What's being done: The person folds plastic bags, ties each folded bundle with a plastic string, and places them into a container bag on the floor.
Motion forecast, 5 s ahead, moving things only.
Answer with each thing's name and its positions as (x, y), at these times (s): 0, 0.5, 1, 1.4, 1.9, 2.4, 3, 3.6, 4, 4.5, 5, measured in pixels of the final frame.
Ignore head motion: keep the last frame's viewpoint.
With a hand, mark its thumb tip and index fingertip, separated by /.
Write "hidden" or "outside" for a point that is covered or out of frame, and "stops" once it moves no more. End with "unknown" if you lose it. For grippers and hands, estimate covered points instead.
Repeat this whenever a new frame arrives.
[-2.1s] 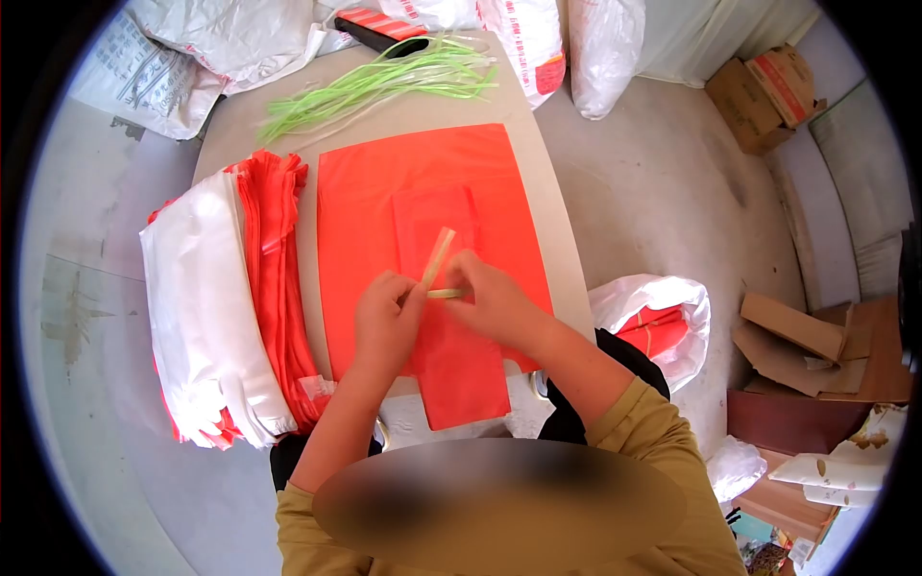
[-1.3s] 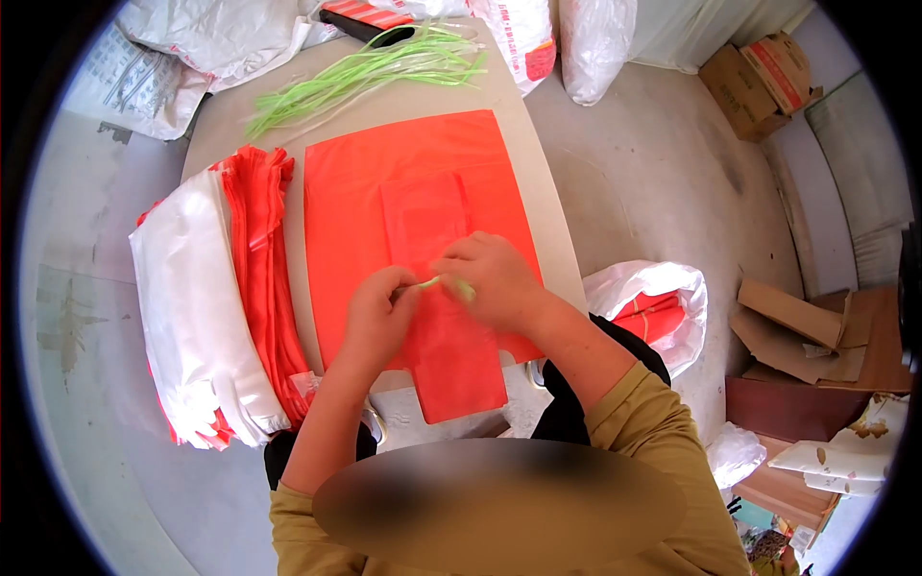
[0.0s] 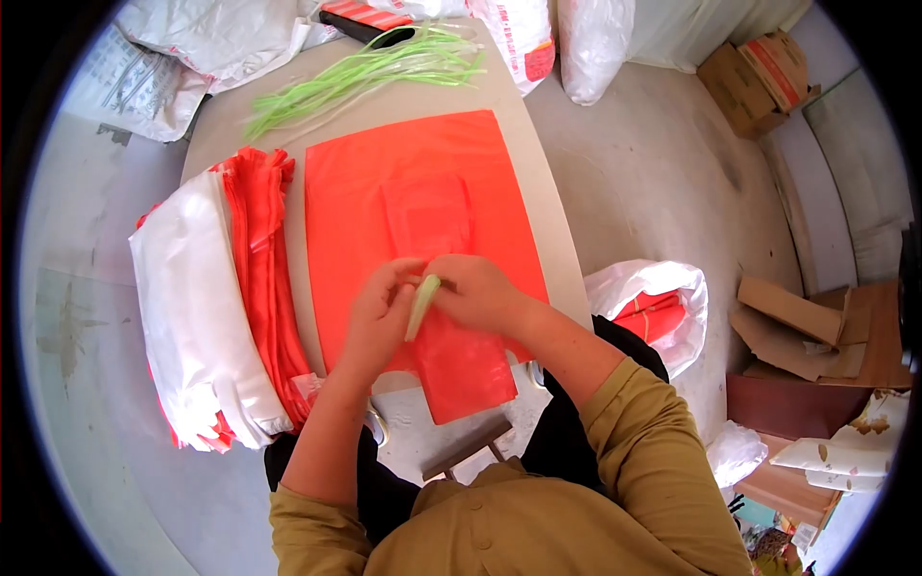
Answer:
folded red plastic bag bundle: (445, 297) (445, 297) (445, 297) (445, 297) (447, 298) (441, 270) (427, 287) (416, 290) (405, 312) (401, 306) (690, 213)
light green plastic string: (428, 287) (423, 277) (423, 284) (418, 287) (434, 289) (451, 269) (428, 286) (417, 289) (410, 317) (415, 327) (683, 312)
left hand: (424, 288)/(424, 279) (420, 287)/(416, 287) (415, 289)/(415, 287) (408, 287)/(403, 283) (411, 301)/(373, 262) (396, 273)/(400, 238) (385, 280)/(379, 266) (381, 267)/(381, 248) (348, 257)/(350, 236) (323, 254)/(320, 224) (392, 280)/(395, 236)
right hand: (428, 293)/(427, 286) (432, 289)/(422, 278) (430, 285)/(426, 283) (433, 296)/(427, 291) (455, 275)/(459, 258) (456, 247)/(444, 233) (427, 283)/(446, 227) (422, 301)/(429, 250) (434, 355)/(423, 306) (417, 339)/(412, 282) (702, 312)/(727, 266)

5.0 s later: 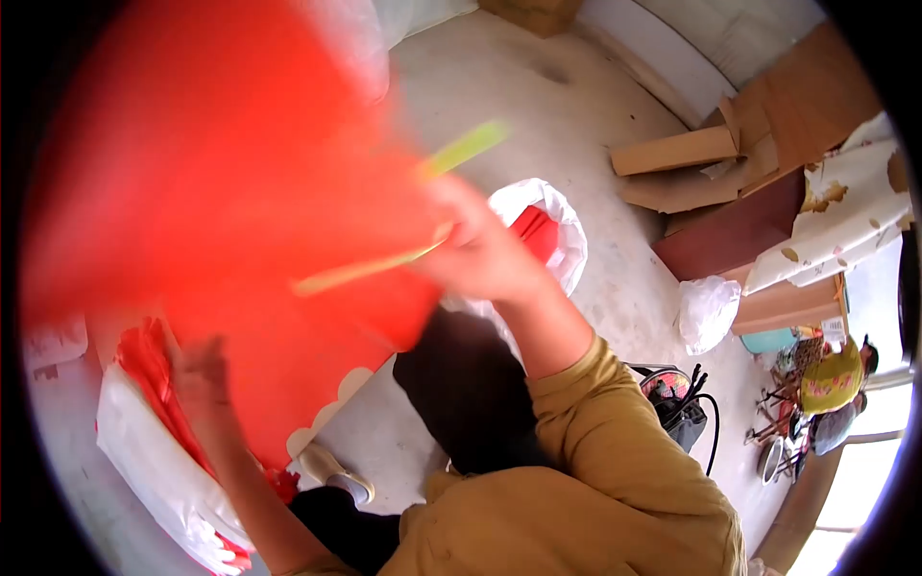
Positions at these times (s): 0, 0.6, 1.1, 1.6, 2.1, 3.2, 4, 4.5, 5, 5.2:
folded red plastic bag bundle: (274, 202) (514, 269) (512, 255) (509, 244) (513, 234) (506, 249) stops
light green plastic string: (377, 264) (516, 273) (515, 248) (518, 236) (519, 231) (504, 241) stops
left hand: (219, 372)/(212, 339) (312, 374)/(297, 345) (310, 372)/(295, 345) (310, 371)/(294, 343) (311, 370)/(294, 345) (315, 371)/(299, 343) (203, 534)/(197, 528) (200, 539)/(198, 527) (189, 530)/(193, 526) (188, 528)/(190, 527)
right hand: (388, 251)/(374, 194) (509, 287)/(512, 280) (508, 263)/(519, 260) (494, 257)/(516, 254) (483, 281)/(493, 255) (497, 283)/(498, 270) (301, 435)/(284, 429) (297, 503)/(284, 500) (302, 505)/(294, 502) (285, 502)/(276, 496)

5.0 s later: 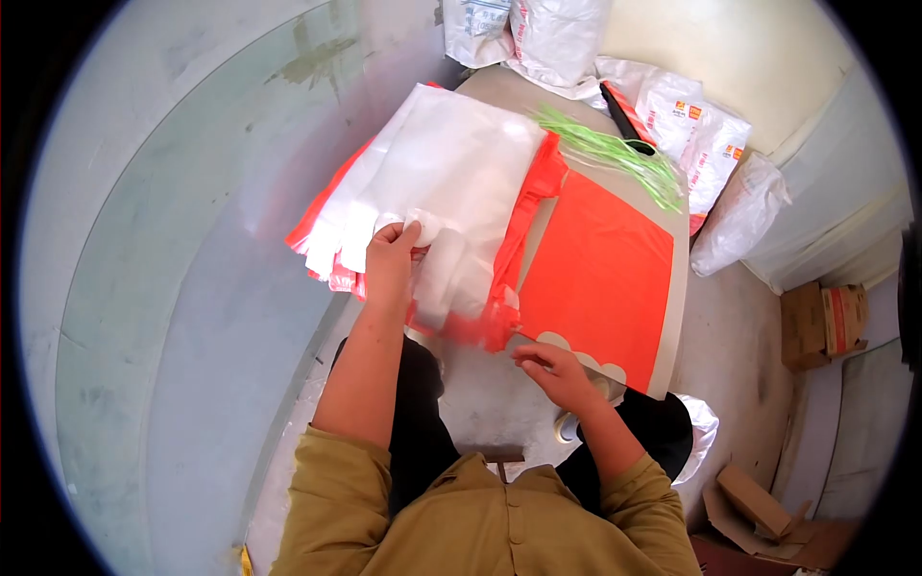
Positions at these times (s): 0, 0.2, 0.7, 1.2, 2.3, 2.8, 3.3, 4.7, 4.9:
bunch of white plastic bags: (444, 184) (451, 182) (468, 181) (547, 223) (620, 288) (626, 288) stops
left hand: (418, 222)/(421, 227) (425, 221)/(425, 223) (443, 237)/(450, 224) (531, 275)/(523, 261) (553, 302)/(568, 285) (562, 303)/(575, 296) (597, 303)/(599, 293) (590, 312)/(610, 276) (599, 311)/(616, 274)
right hand: (525, 364)/(516, 354) (518, 346)/(509, 333) (531, 246)/(521, 229) (596, 289)/(594, 282) (631, 383)/(624, 371) (657, 351)/(652, 347) (644, 313)/(629, 307) (621, 317)/(618, 300) (617, 312)/(616, 295)

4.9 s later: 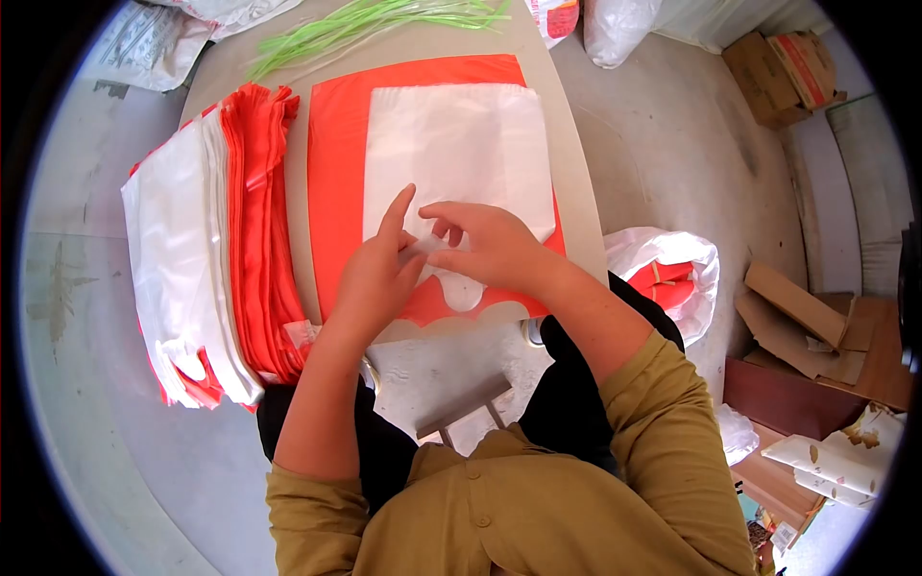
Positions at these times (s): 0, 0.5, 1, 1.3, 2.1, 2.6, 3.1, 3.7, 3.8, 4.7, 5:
bunch of white plastic bags: (458, 174) (459, 172) (462, 168) (460, 170) (458, 164) (460, 160) (465, 178) (464, 202) stops
left hand: (417, 262)/(410, 192) (412, 250)/(421, 220) (429, 263)/(449, 250) (427, 262)/(449, 249) (437, 254)/(439, 230) (426, 259)/(443, 233) (404, 266)/(415, 247) (401, 255)/(393, 255) (402, 250)/(393, 251) (398, 241)/(385, 257) (397, 239)/(383, 250)
right hand: (441, 248)/(428, 222) (474, 234)/(466, 218) (486, 254)/(470, 245) (486, 284)/(473, 278) (477, 269)/(455, 255) (479, 253)/(463, 239) (489, 258)/(478, 249) (485, 227)/(490, 229) (485, 223)/(492, 226) (536, 229)/(536, 205) (535, 228)/(538, 212)

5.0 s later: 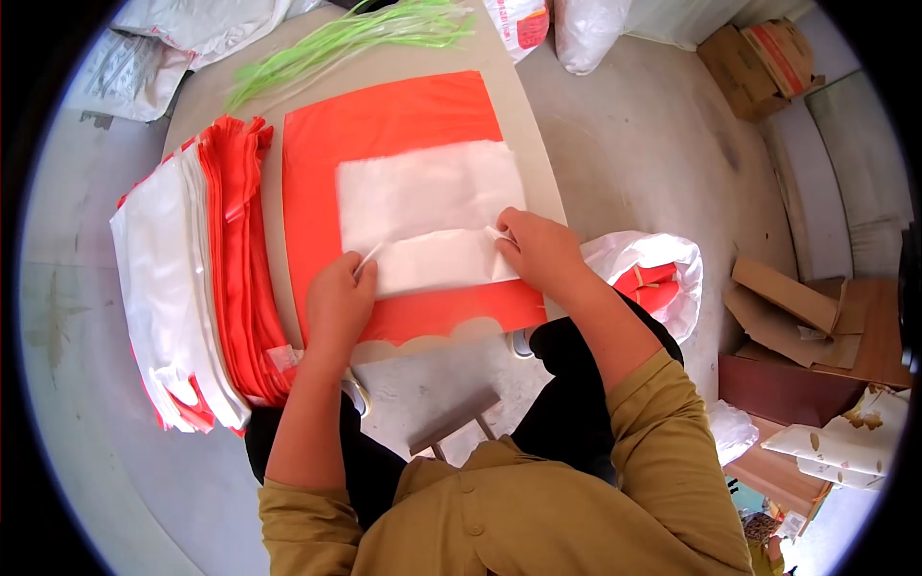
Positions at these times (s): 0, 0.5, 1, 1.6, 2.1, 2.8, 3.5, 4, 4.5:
bunch of white plastic bags: (432, 220) (429, 220) (433, 222) (428, 242) stops
left hand: (369, 263)/(357, 274) (367, 270)/(359, 251) (375, 291)/(396, 258) (353, 288)/(355, 268) (350, 257)/(349, 246) (346, 255)/(338, 263) (345, 255)/(336, 266) (348, 253)/(338, 262) (347, 253)/(341, 257)
right hand: (504, 243)/(506, 227) (503, 274)/(479, 253) (513, 268)/(486, 256) (515, 228)/(506, 221) (510, 213)/(503, 205) (512, 221)/(506, 211) (508, 217)/(515, 195) (525, 245)/(525, 203) (402, 289)/(384, 242)

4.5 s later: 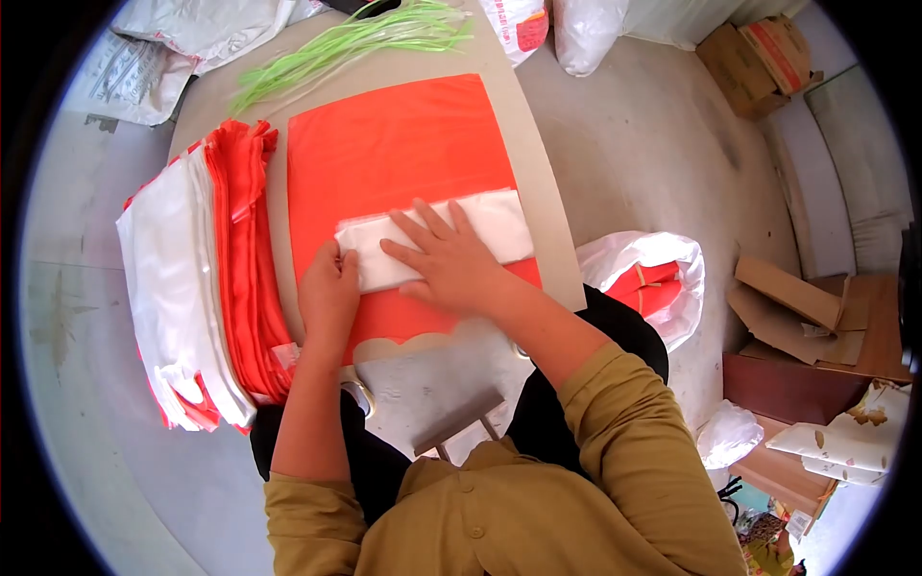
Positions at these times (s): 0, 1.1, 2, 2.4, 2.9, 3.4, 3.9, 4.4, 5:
bunch of white plastic bags: (434, 240) (433, 240) (408, 257) (399, 260) (396, 257) (395, 262) (396, 263) (406, 261) (397, 264)
light green plastic string: hidden hidden hidden hidden hidden (452, 126) (416, 127) (339, 174) (439, 254)
left hand: (351, 252)/(344, 257) (416, 284)/(410, 229) (413, 313)/(402, 248) (411, 304)/(408, 258) (397, 292)/(406, 263) (397, 287)/(400, 262) (390, 287)/(392, 269) (380, 268)/(390, 251) (352, 248)/(351, 239)
right hand: (405, 288)/(387, 242) (463, 275)/(471, 210) (441, 271)/(434, 215) (464, 180)/(464, 151) (458, 69)/(463, 63) (548, 158)/(557, 156) (426, 131)/(430, 126) (436, 270)/(424, 262) (493, 250)/(506, 255)

